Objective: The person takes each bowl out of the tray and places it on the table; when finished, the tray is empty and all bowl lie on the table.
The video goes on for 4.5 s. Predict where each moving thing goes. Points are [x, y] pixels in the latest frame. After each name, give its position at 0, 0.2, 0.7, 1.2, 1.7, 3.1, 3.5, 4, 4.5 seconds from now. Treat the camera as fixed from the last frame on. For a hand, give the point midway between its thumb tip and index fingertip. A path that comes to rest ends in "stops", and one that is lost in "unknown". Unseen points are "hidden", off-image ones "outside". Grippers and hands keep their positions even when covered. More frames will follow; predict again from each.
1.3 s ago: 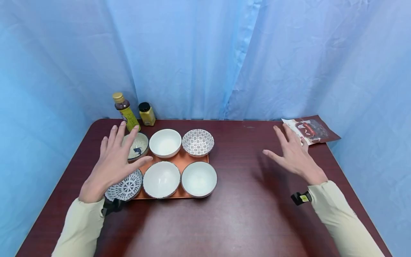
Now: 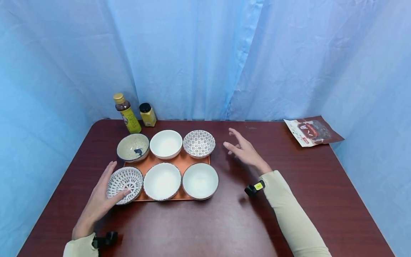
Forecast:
bowl with dark checkered pattern: [199, 143] [199, 143] [199, 143] [199, 144] [199, 144] [215, 137] [223, 137] [229, 139] [230, 141]
left hand: [127, 174] [127, 175] [126, 181] [124, 183] stops
right hand: [230, 136] [223, 136] [215, 137] [211, 138] [211, 138] [228, 133] [236, 134] [242, 136] [242, 138]

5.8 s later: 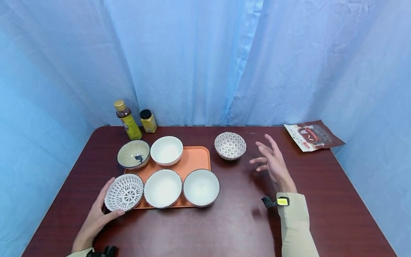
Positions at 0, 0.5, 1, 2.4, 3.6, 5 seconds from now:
pale bowl with thin dark rim: [201, 188] [201, 188] [201, 188] [202, 188] [208, 175] [239, 141]
right hand: [265, 139] [261, 144] [243, 154] [211, 178] [219, 166] [252, 137]

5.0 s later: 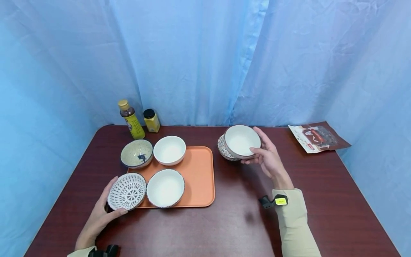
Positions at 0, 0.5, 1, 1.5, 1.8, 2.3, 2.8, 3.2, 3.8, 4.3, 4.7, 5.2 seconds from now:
pale bowl with thin dark rim: [243, 141] [259, 138] [268, 139] [268, 145] [267, 146] stops
right hand: [255, 137] [271, 135] [280, 137] [280, 142] [279, 144] [279, 145] [278, 144] [279, 143] [291, 142] [282, 135] [253, 136] [224, 140]

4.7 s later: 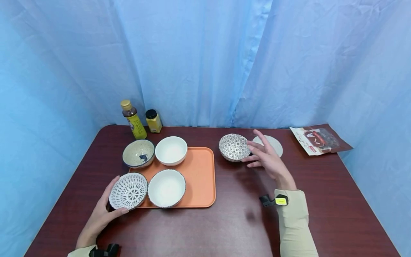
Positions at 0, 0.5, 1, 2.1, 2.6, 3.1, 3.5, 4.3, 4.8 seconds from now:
plain white bowl: [171, 151] [171, 151] [171, 151] [171, 151] [171, 151] [171, 151] [171, 151] [180, 149] [188, 151]
right hand: [254, 137] [226, 141] [210, 144] [188, 145] [185, 145] [183, 144] [183, 144] [193, 143] [202, 145]

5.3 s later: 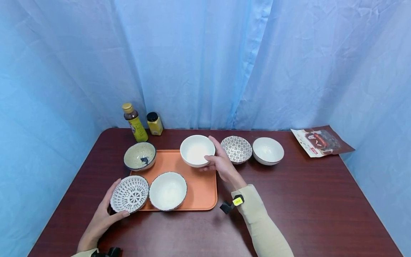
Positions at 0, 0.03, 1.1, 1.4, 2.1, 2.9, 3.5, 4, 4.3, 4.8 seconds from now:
plain white bowl: [197, 151] [198, 151] [225, 144] [232, 143] [247, 140] [266, 138] [285, 138] [298, 142] [303, 145] [302, 150]
right hand: [211, 146] [212, 146] [238, 140] [246, 140] [261, 139] [281, 136] [299, 137] [312, 141] [316, 144] [317, 151]

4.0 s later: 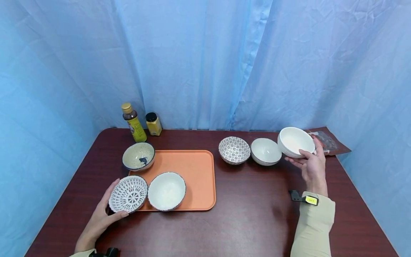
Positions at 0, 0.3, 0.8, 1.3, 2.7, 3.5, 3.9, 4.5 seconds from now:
plain white bowl: [296, 143] [301, 145] [300, 150] stops
right hand: [310, 142] [313, 145] [314, 151] [311, 153] [310, 152] [323, 150] [321, 144] [293, 138]

